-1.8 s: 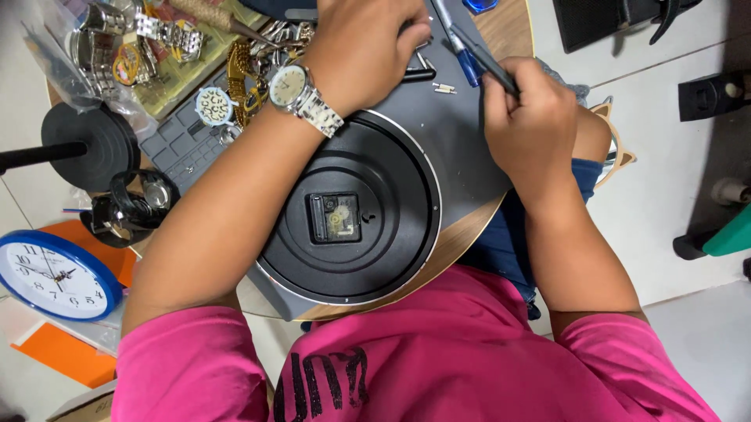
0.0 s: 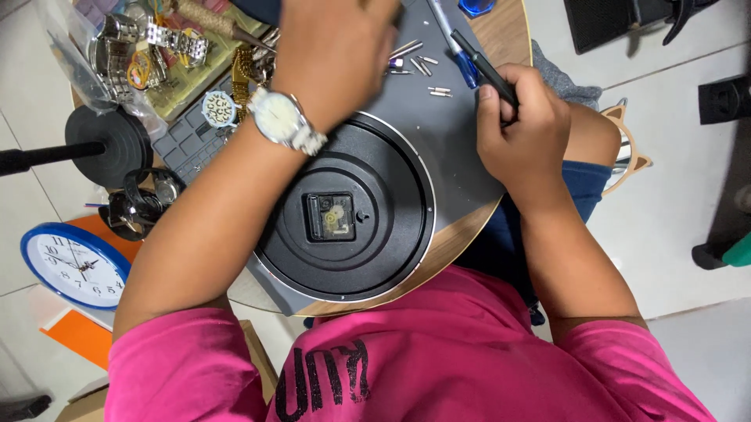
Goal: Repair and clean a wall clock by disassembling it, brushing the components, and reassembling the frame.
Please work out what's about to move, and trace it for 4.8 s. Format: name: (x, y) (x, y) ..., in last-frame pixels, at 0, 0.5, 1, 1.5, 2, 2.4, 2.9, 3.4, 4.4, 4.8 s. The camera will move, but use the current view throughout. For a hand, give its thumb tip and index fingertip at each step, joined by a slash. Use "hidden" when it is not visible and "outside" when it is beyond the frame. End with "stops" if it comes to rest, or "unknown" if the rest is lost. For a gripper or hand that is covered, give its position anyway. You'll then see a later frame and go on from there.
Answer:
dark precision screwdriver: (486, 68) (500, 68) (502, 67) (471, 165) (358, 254) (350, 251) (338, 128) (288, 101) (297, 112) (310, 96)
right hand: (491, 88)/(495, 84) (501, 89)/(507, 80) (500, 93)/(508, 81) (470, 190)/(466, 167) (378, 273)/(363, 256) (373, 269)/(357, 246) (335, 130)/(328, 125) (274, 93)/(293, 98) (277, 115)/(299, 110) (284, 92)/(319, 100)

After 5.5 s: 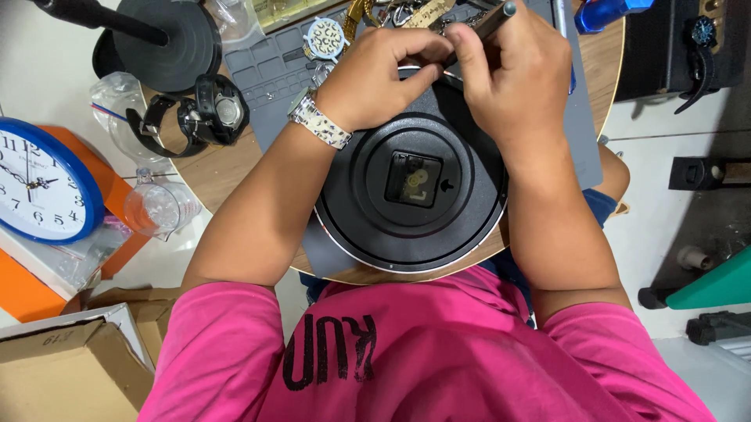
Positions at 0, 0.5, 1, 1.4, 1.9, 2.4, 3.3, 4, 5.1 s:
dark precision screwdriver: (482, 32) (474, 33) (475, 43) (506, 33) (496, 34) (483, 46) (494, 57) (480, 47) (498, 39)
small metal screwdriver bit: hidden hidden hidden hidden (469, 67) (470, 84) (459, 84) (473, 98) hidden
left hand: (437, 69)/(447, 64) (415, 33)/(438, 17) outside/(402, 22) outside/(408, 14) (459, 54)/(471, 40) (461, 66)/(469, 52) (452, 62)/(454, 45) (467, 77)/(467, 66) (462, 80)/(470, 68)
right hand: (457, 24)/(492, 49) (452, 24)/(493, 55) (447, 37)/(485, 55) (504, 11)/(510, 44) (515, 4)/(491, 23) (498, 16)/(470, 50) (523, 9)/(507, 72) (492, 6)/(473, 65) (518, 3)/(488, 34)

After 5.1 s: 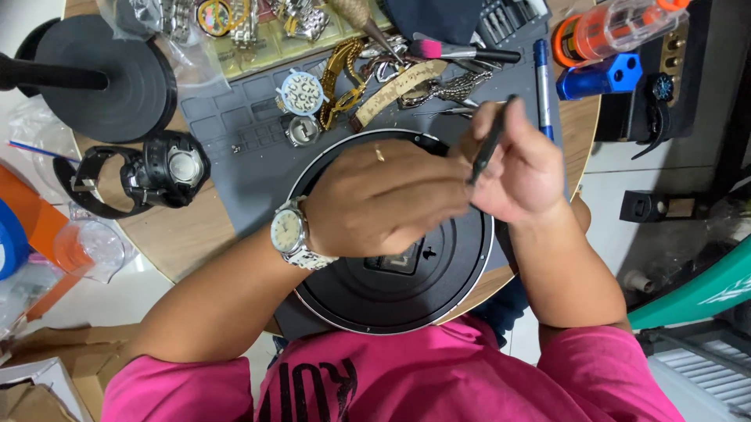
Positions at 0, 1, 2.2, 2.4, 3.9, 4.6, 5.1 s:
dark precision screwdriver: (492, 141) (580, 198) (647, 178) (578, 162) (566, 174) (595, 132) (532, 127)
small metal screwdriver bit: hidden hidden hidden hidden (520, 207) (425, 179) (424, 151)
left hand: (458, 206)/(468, 197) (460, 200)/(459, 197) (463, 192)/(469, 177) (464, 192)/(469, 176) (476, 224)/(489, 186) (433, 183)/(429, 173) (428, 167)/(424, 156)
right hand: (514, 107)/(482, 135) (550, 200)/(542, 189) (630, 179)/(630, 149) (568, 166)/(571, 141) (543, 206)/(533, 190) (654, 113)/(613, 90) (581, 120)/(543, 108)

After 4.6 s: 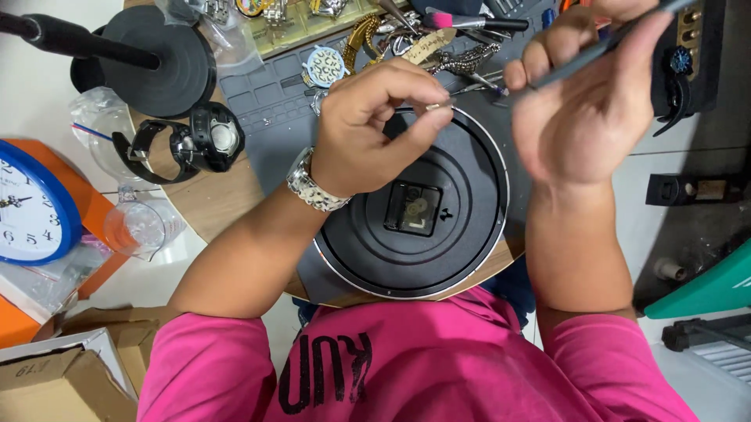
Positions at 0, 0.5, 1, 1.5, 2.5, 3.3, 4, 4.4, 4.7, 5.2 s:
dark precision screwdriver: (593, 53) (536, 63) (534, 61) (528, 62) (529, 70) (484, 88) (475, 88) (471, 92) (460, 99) (464, 85)
small metal screwdriver bit: (438, 107) (436, 88) (431, 77) (426, 82) (416, 92) hidden hidden hidden hidden hidden
left hand: (445, 112)/(441, 99) (440, 99)/(436, 86) (441, 87)/(436, 75) (444, 95)/(443, 60) (448, 92)/(458, 70) (423, 65)/(438, 43) (439, 112)/(465, 72) (455, 108)/(463, 99) (447, 111)/(470, 91) (445, 106)/(467, 102)
right hand: (645, 28)/(604, 7) (581, 48)/(546, 44) (565, 52)/(543, 45) (552, 58)/(529, 50) (597, 56)/(547, 50) (481, 81)/(482, 82) (453, 72)/(498, 97) (468, 112)/(469, 81) (496, 97)/(482, 96) (469, 88)/(502, 89)

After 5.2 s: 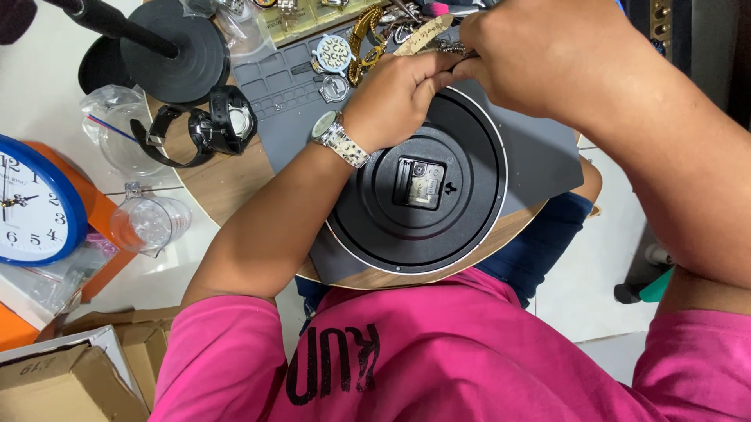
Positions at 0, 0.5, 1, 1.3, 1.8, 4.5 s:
dark precision screwdriver: (467, 56) (462, 61) (456, 66) (453, 69) (449, 74) (450, 77)
left hand: (450, 75)/(470, 72) (446, 80)/(456, 78) (452, 80)/(470, 69) (427, 74)/(463, 34) (453, 131)/(449, 46) (445, 108)/(445, 64)
right hand: (472, 57)/(501, 58) (455, 54)/(515, 65) (444, 63)/(502, 56) (470, 64)/(483, 55) (459, 68)/(489, 61) (453, 51)/(443, 28)

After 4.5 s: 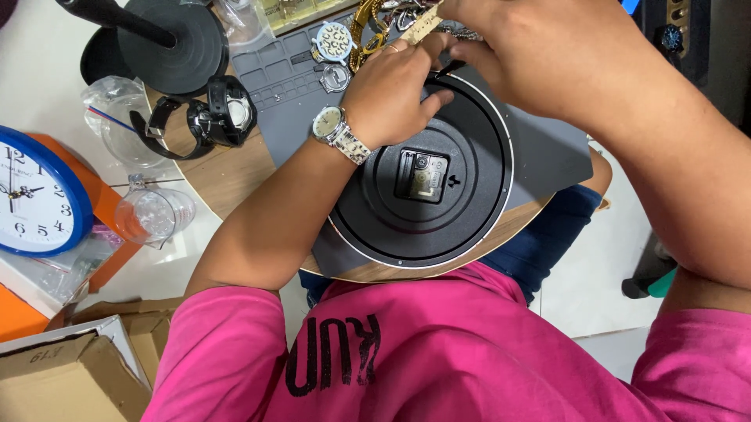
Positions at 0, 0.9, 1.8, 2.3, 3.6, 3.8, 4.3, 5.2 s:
dark precision screwdriver: (453, 66) (566, 57) (558, 140) (561, 153) (594, 162) (592, 165) (559, 199) (528, 191)
small metal screwdriver bit: hidden (457, 56) (492, 118) (498, 130) hidden hidden hidden hidden
left hand: (448, 98)/(449, 52) (425, 7)/(457, 58) (268, 68)/(248, 100) (276, 75)/(275, 83) (429, 207)/(435, 195) (452, 224)/(460, 201) (459, 272)/(464, 209) (463, 270)/(457, 201)
right hand: (456, 38)/(445, 14) (581, 63)/outside (573, 148)/(599, 126) (576, 161)/(601, 142) (605, 166)/(606, 161) (596, 175)/(596, 166) (574, 202)/(576, 195) (545, 196)/(531, 154)

